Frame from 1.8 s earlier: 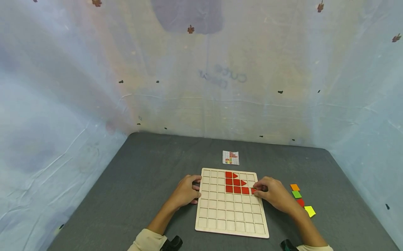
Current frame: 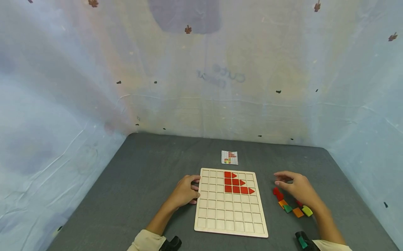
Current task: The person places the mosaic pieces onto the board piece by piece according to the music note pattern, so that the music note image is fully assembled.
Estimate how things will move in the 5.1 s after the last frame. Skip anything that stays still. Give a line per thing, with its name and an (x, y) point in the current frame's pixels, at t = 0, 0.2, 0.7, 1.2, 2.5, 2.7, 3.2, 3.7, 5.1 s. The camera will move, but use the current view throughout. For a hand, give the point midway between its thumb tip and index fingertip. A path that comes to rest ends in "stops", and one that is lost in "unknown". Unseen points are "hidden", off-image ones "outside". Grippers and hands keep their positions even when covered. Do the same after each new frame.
orange square tile: (293, 187) (293, 187) (293, 187) (293, 187) (287, 182) (281, 181) (266, 183) (253, 187) (232, 195)
right hand: (273, 180) (278, 180) (291, 184) (292, 187) (286, 185) (280, 184) (265, 187) (252, 190) (230, 197)

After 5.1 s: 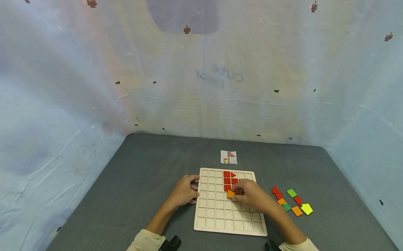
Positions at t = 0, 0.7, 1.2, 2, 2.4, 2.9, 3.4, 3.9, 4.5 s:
right hand: (230, 197) (227, 198) (228, 197) (261, 188) (278, 189) (289, 191) (289, 194) (290, 196) (285, 193)

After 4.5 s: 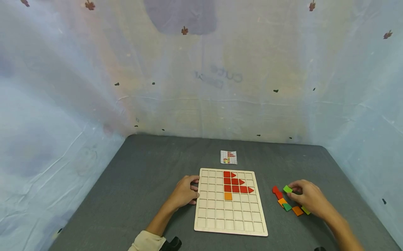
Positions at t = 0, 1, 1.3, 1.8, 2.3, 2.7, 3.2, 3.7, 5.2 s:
light green square tile: (288, 190) (259, 191) (252, 193) (241, 199) (232, 202) (230, 204) stops
right hand: (286, 193) (257, 194) (250, 196) (239, 201) (230, 205) (228, 206) (228, 207) (228, 206) (268, 197)

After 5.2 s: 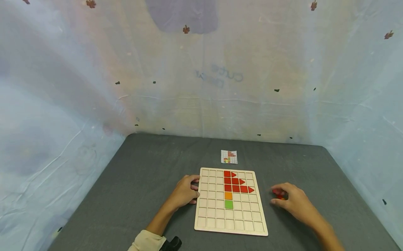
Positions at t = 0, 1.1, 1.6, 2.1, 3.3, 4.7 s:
orange square tile: hidden (283, 202) (281, 202) (280, 202) (255, 204) (235, 209)
right hand: (269, 197) (278, 201) (279, 204) (278, 205) (253, 207) (233, 212)

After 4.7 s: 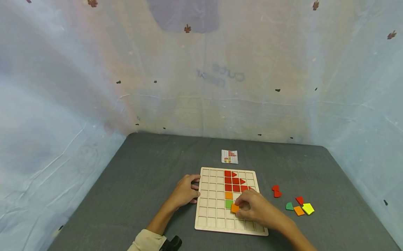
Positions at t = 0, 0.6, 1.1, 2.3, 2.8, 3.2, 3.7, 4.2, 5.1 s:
right hand: (233, 211) (229, 214) (230, 216) (247, 203) (261, 194) (271, 194) (274, 196) (272, 200) (269, 201)

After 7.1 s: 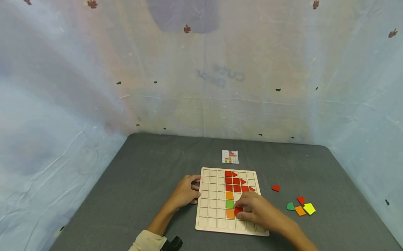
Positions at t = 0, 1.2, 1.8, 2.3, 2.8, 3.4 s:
red quarter-circle tile: (238, 212) (231, 223) stops
right hand: (233, 214) (227, 225) (228, 226) (232, 216) (247, 206) (269, 195)

